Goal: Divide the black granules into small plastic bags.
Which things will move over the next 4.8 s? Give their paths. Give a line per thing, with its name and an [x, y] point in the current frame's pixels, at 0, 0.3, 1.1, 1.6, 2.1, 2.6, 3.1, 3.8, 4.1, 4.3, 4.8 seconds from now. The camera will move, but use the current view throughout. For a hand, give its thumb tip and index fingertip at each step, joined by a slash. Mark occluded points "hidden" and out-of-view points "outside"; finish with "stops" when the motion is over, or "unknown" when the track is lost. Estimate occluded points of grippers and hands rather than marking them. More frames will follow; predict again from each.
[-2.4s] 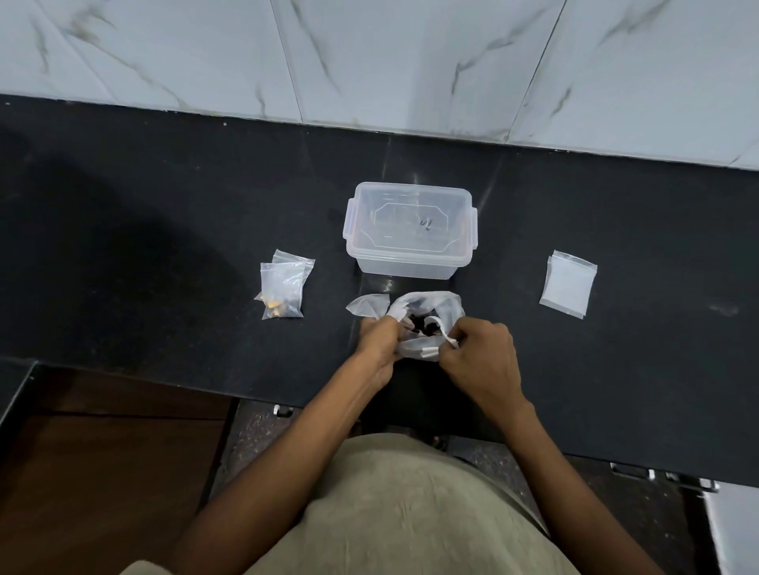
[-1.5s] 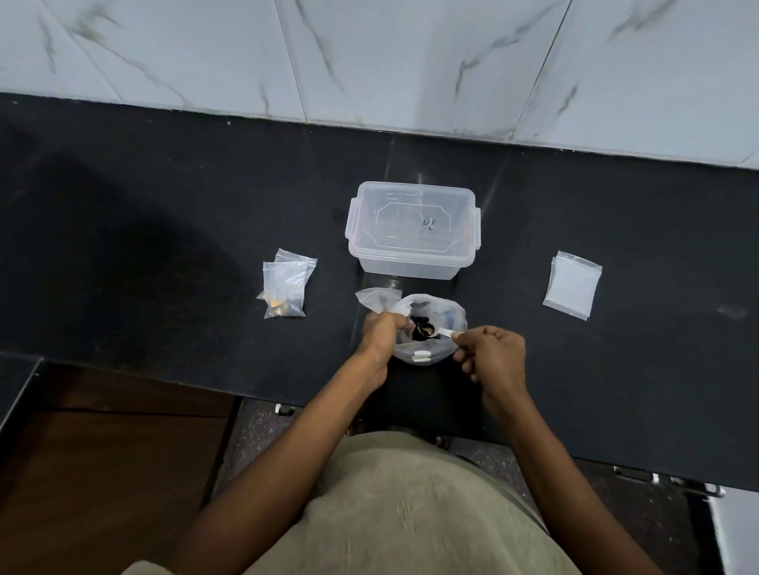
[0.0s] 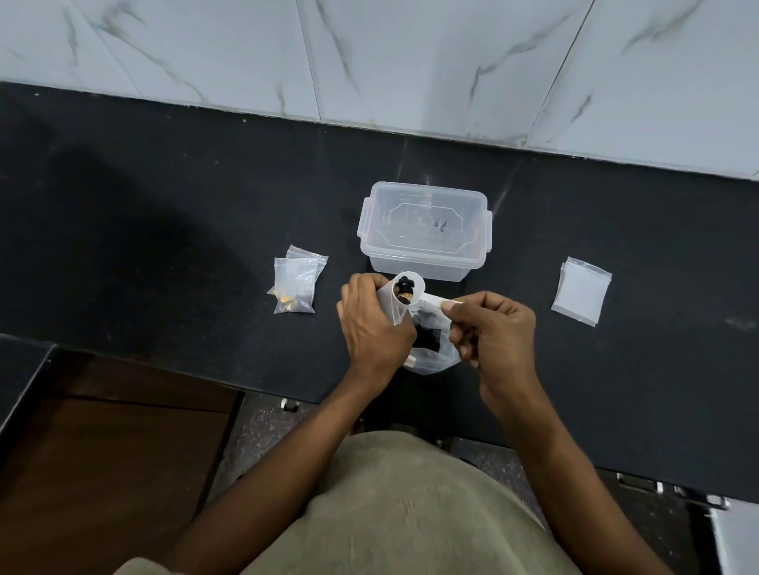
white plastic scoop: [417, 293] [415, 294] [399, 288] [408, 283] [429, 278] [441, 327] [441, 336] [440, 341] [443, 336] [442, 329] [418, 306]
small clear zip bag: [393, 303] [394, 305] [390, 297] [395, 293] [396, 292] [372, 276] [400, 368] [400, 357] [401, 351] [391, 315] [402, 309]
left hand: [400, 308]/[386, 293] [416, 303]/[396, 277] [418, 290]/[388, 270] [428, 291]/[396, 268] [416, 288]/[398, 267] [390, 277]/[390, 255] [422, 329]/[386, 323] [414, 328]/[395, 313] [409, 320]/[390, 310] [407, 320]/[383, 303] [417, 311]/[395, 278]
right hand: [447, 305]/[448, 316] [444, 307]/[444, 315] [427, 317]/[425, 318] [429, 312]/[429, 313] [453, 301]/[453, 301] [463, 334]/[465, 343] [456, 357]/[461, 365] [457, 348]/[456, 356] [465, 345]/[469, 355] [467, 340]/[469, 348] [447, 316]/[449, 329]

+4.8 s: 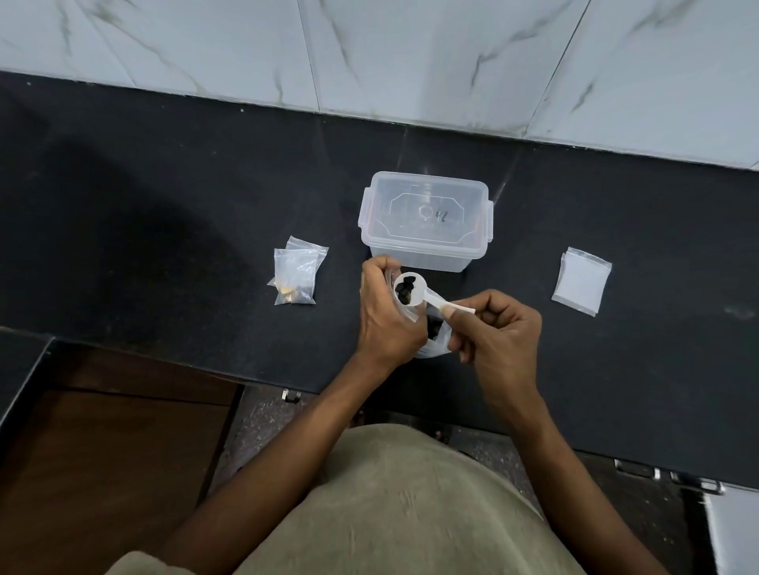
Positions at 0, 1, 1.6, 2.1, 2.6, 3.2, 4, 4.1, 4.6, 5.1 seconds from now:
white plastic scoop: [421, 294] [425, 279] [443, 271] [438, 316] [434, 329] stops
small clear zip bag: [404, 299] [414, 286] [415, 277] [386, 259] [410, 285] [446, 276] [441, 278] [441, 278] [429, 296] [427, 297]
left hand: [419, 301]/[397, 267] [438, 287]/[411, 254] [431, 282]/[411, 250] [398, 264]/[407, 232] [418, 257]/[439, 249] [442, 270]/[431, 266] [423, 271]/[423, 272] [423, 274]/[423, 272] [425, 283]/[423, 278] [424, 287]/[423, 280]
right hand: [450, 305]/[452, 317] [453, 311]/[454, 316] [466, 297]/[466, 298] [459, 326]/[457, 331] [438, 343]/[452, 315] [462, 272]/[459, 278] [455, 279]/[460, 284] [452, 283]/[456, 283] [439, 284]/[446, 285] [438, 288]/[443, 291]

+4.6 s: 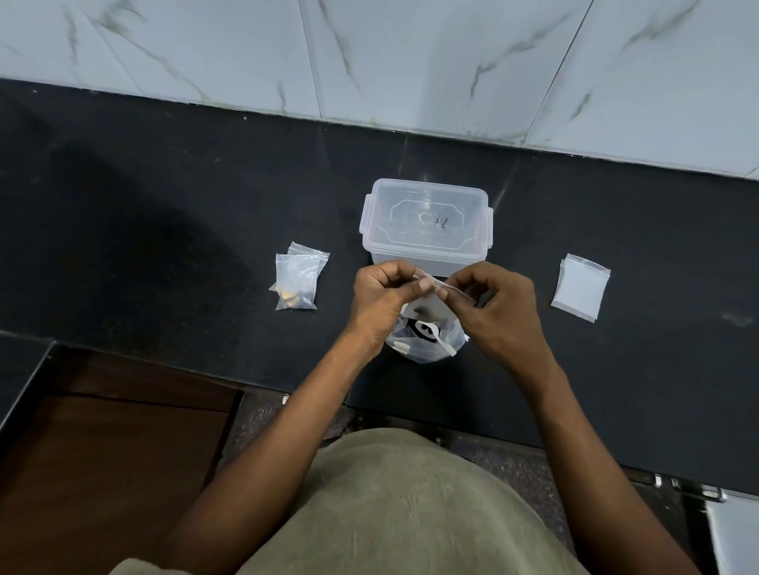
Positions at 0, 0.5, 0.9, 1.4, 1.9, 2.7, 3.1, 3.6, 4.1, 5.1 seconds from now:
small clear zip bag: [431, 301] [429, 303] [419, 313] [417, 315] [398, 303] [326, 312] [290, 291] [290, 268] stops
left hand: [426, 289]/[425, 284] [425, 293]/[424, 286] [422, 297]/[428, 292] [415, 299]/[419, 291] [384, 292]/[384, 280] [313, 296]/[314, 295] [293, 313]/[292, 301] [311, 313]/[305, 279] [386, 298]/[399, 274] [423, 306]/[438, 290]
right hand: [440, 290]/[447, 291] [439, 293]/[444, 297] [435, 299]/[438, 301] [424, 298]/[431, 300] [418, 298]/[424, 302] [353, 301]/[351, 302] [320, 277]/[313, 279] [316, 295]/[319, 257] [459, 272]/[452, 257] [568, 314]/[568, 303]

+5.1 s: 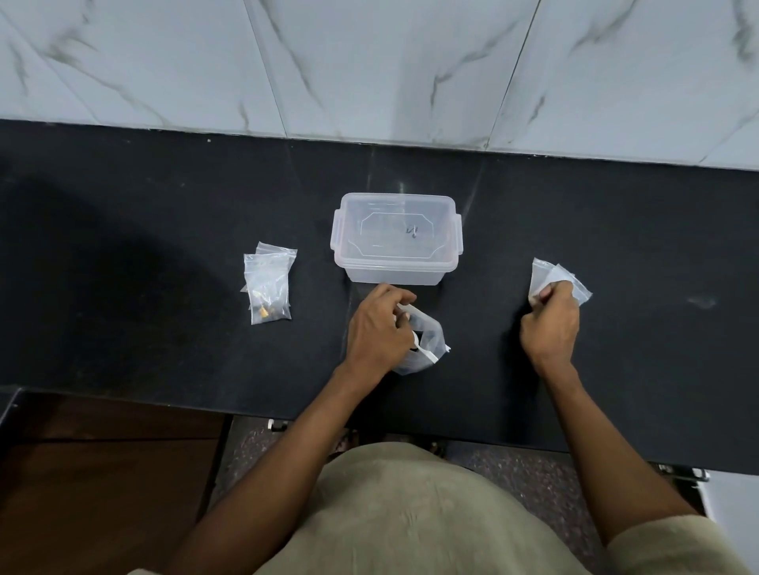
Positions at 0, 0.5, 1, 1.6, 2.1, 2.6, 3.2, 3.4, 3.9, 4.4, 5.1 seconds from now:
large plastic bag of black granules: [419, 339] [419, 339] [419, 339] [419, 339] [419, 339] [419, 339] [419, 339] [419, 339] [419, 339] [404, 339] [399, 346]
small clear zip bag: [562, 286] [520, 274] [518, 289] [526, 293] [486, 276] [427, 287] [397, 311] [388, 316] [372, 298] [362, 318] [360, 302]
small clear zip bag: [542, 276] [506, 268] [506, 286] stops
left hand: [399, 317]/[413, 300] [416, 306]/[428, 295] [412, 318]/[427, 306] [411, 321]/[425, 310] [421, 304]/[423, 276] [423, 288]/[408, 302] [403, 312]/[404, 299] [401, 341]/[410, 293] [389, 315]/[383, 299] [390, 341]/[350, 318] [387, 325]/[370, 296]
right hand: [542, 311]/[541, 301] [529, 305]/[518, 297] [514, 306]/[530, 291] [525, 312]/[555, 297] [495, 290]/[522, 267] [438, 309]/[458, 264] [422, 310]/[418, 308] [411, 316]/[385, 300] [403, 309]/[404, 304] [430, 356]/[433, 355] [429, 360]/[430, 364]

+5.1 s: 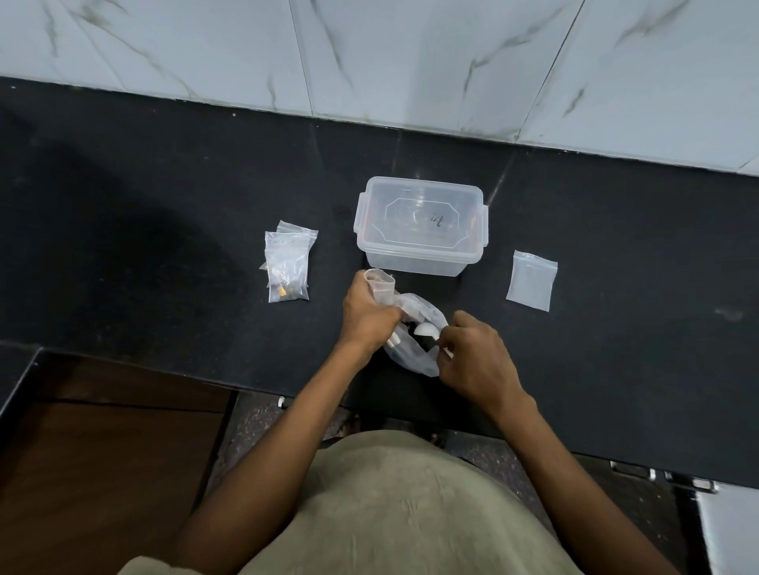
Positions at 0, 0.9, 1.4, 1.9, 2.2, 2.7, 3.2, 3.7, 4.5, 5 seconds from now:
white plastic scoop: [429, 332] [431, 335] [445, 344] [433, 325] [438, 330] [434, 322] [436, 320] [444, 322] [439, 327] [438, 330]
large plastic bag of black granules: [416, 334] [423, 329] [433, 337] [430, 329] [433, 324] [434, 318] [437, 319] [457, 323] [455, 323] [449, 325]
small clear zip bag: [381, 287] [379, 280] [392, 285] [384, 295] [377, 285] [389, 286] [387, 290] [400, 286] [395, 298] [387, 295]
left hand: [406, 313]/[391, 282] [405, 294]/[390, 272] [424, 316]/[424, 295] [404, 308]/[411, 303] [393, 290]/[401, 286] [416, 289]/[416, 293] [426, 309]/[422, 296] [437, 314]/[437, 291] [415, 327]/[420, 324] [408, 319]/[414, 320]
right hand: [446, 351]/[447, 355] [450, 353]/[450, 357] [441, 343]/[443, 343] [441, 337]/[441, 340] [448, 346]/[446, 347] [441, 342]/[444, 344] [443, 344]/[446, 345] [453, 339]/[450, 337] [443, 344]/[444, 348] [450, 341]/[447, 346]

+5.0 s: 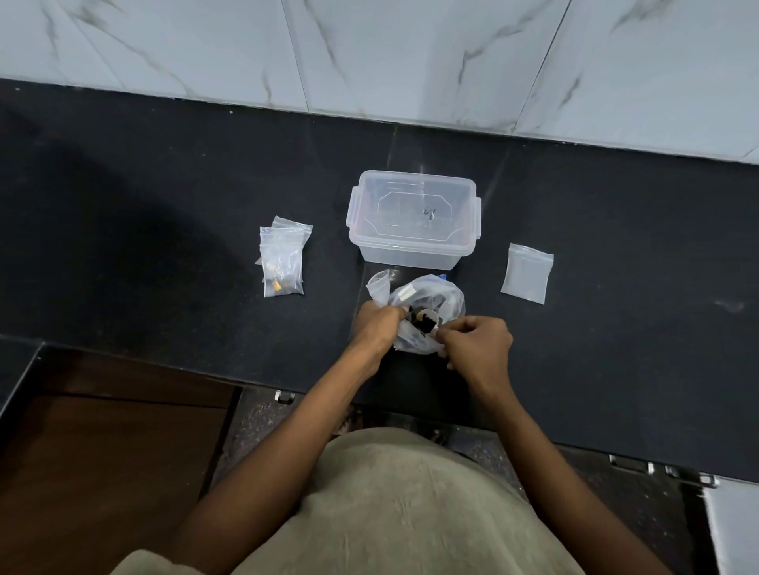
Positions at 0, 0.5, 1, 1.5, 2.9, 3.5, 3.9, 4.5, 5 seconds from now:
white plastic scoop: [429, 322] [428, 318] [425, 294] [406, 299] [417, 311] stops
large plastic bag of black granules: [426, 313] [397, 308] stops
small clear zip bag: [379, 288] [383, 291] [384, 302] [394, 300] [370, 269] [389, 266] [417, 256] [426, 280] [411, 292]
left hand: [401, 312]/[406, 313] [402, 308]/[378, 292] [397, 306]/[376, 296] [424, 307]/[393, 278] [392, 271]/[383, 256] [407, 262]/[403, 252] [390, 297]/[386, 280] [398, 285]/[393, 274] [395, 283]/[394, 276]
right hand: [442, 334]/[439, 338] [437, 324]/[443, 330] [441, 303]/[445, 307] [422, 311]/[423, 306] [423, 312]/[428, 308] [414, 291]/[411, 282] [425, 286]/[431, 273] [415, 299]/[416, 281] [419, 283]/[423, 272]

